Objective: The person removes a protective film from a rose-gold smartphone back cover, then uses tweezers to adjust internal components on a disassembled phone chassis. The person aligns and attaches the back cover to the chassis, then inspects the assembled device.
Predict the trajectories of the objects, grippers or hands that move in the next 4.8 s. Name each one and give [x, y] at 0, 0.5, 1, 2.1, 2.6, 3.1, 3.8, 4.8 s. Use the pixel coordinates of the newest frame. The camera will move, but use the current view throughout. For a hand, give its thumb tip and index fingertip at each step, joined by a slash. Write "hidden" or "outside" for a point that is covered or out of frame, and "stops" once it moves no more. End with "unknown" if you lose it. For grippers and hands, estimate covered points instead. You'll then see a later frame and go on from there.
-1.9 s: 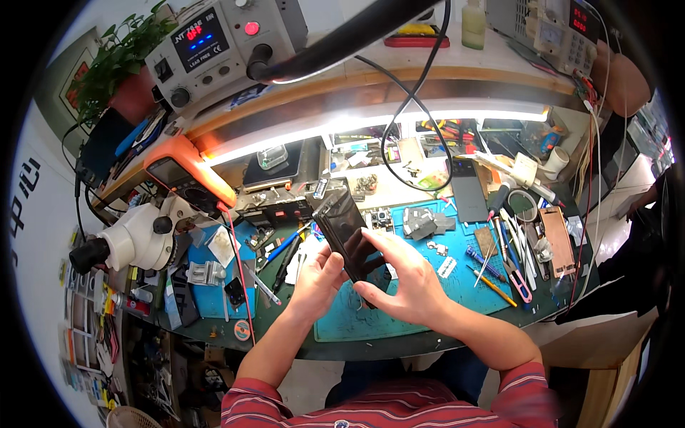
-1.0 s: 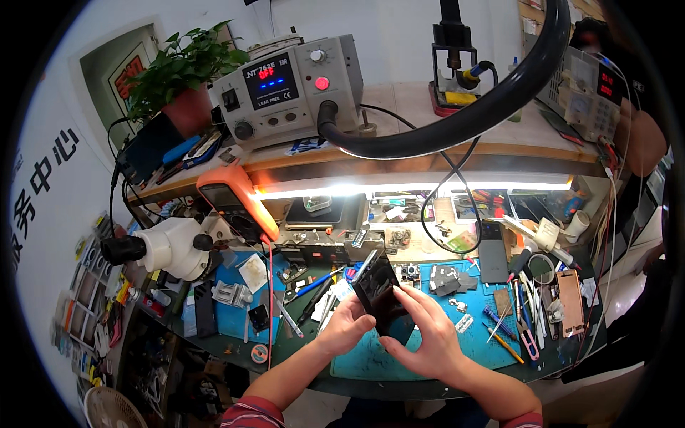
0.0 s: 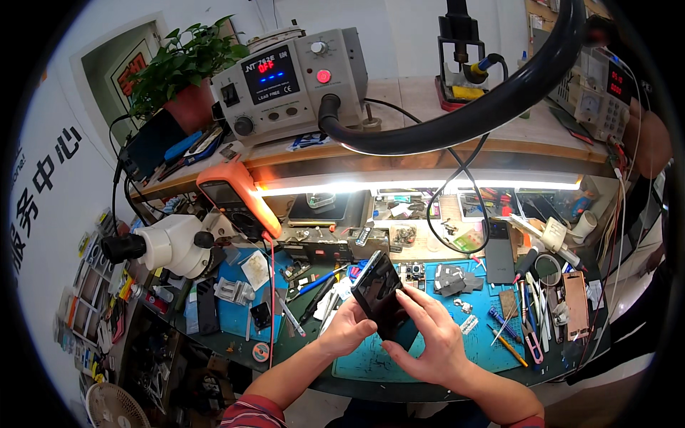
black smartphone chassis with screen: [382, 296] [381, 297] [382, 300] [376, 310] [377, 311] [379, 306] [381, 303] [375, 318]
left hand: [370, 325]/[388, 287] [370, 325]/[388, 286] [370, 329]/[386, 287] [368, 343]/[383, 279] [370, 344]/[384, 278] [371, 340]/[389, 280] [372, 335]/[389, 279] [366, 356]/[385, 285]
right hand: [390, 343]/[403, 294] [389, 345]/[403, 294] [388, 346]/[402, 297] [387, 350]/[396, 303] [387, 351]/[396, 303] [389, 349]/[397, 302] [391, 348]/[398, 300] [388, 356]/[393, 311]

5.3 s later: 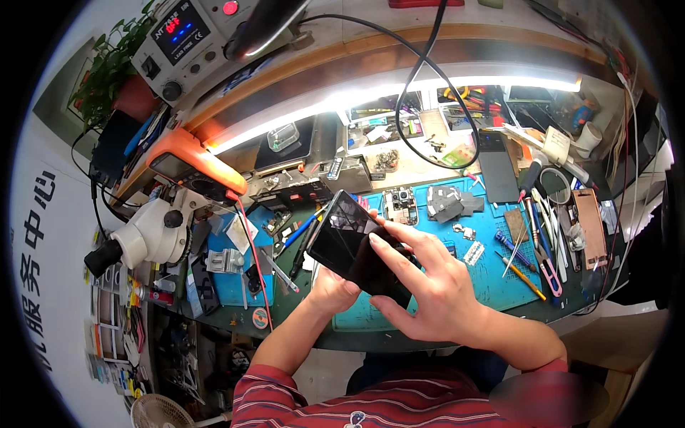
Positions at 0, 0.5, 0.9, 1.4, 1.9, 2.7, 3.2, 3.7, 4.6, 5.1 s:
black smartphone chassis with screen: [359, 249] [362, 244] [363, 241] [349, 243] [345, 242] [344, 242] [341, 245] [358, 230] [358, 234] [363, 243]
left hand: [355, 289]/[369, 209] [355, 279]/[373, 210] [355, 265]/[379, 211] [298, 234]/[359, 198] [290, 235]/[354, 195] [292, 240]/[352, 195] [295, 251]/[355, 196] [347, 242]/[346, 217] [352, 242]/[345, 217] [320, 226]/[327, 202]
right hand: [384, 297]/[379, 240] [385, 293]/[381, 236] [381, 290]/[383, 235] [416, 224]/[411, 224] [389, 260]/[376, 280] [385, 274]/[376, 285] [385, 279]/[379, 284] [394, 270]/[400, 267] [391, 276]/[400, 275] [397, 276]/[404, 272]

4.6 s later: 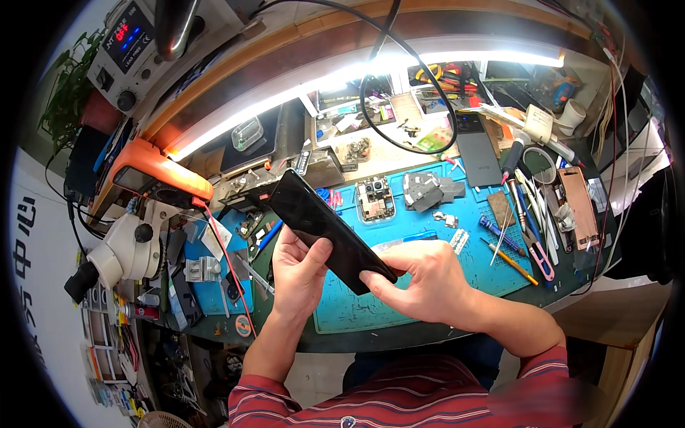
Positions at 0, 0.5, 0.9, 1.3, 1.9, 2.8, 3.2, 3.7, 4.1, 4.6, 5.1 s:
black smartphone chassis with screen: [331, 232] [337, 242] [333, 263] [334, 262] [343, 259] [351, 255] [349, 252] [355, 229] [356, 229] [354, 218] [352, 211]
left hand: [324, 242]/[315, 215] [289, 227]/[296, 201] [286, 233]/[285, 212] [292, 233]/[286, 213] [305, 228]/[302, 213] [317, 231]/[315, 216] [321, 232]/[314, 214] [328, 232]/[319, 220] [331, 231]/[321, 213] [356, 242]/[343, 217] [366, 253]/[343, 205]
right hand: [370, 275]/[380, 273] [377, 274]/[383, 270] [377, 287]/[380, 280] [378, 286]/[381, 279] [372, 271]/[387, 269] [376, 261]/[385, 254] [376, 262]/[382, 251] [382, 238]/[378, 232] [380, 239]/[377, 233] [380, 237]/[376, 227] [380, 239]/[374, 219]

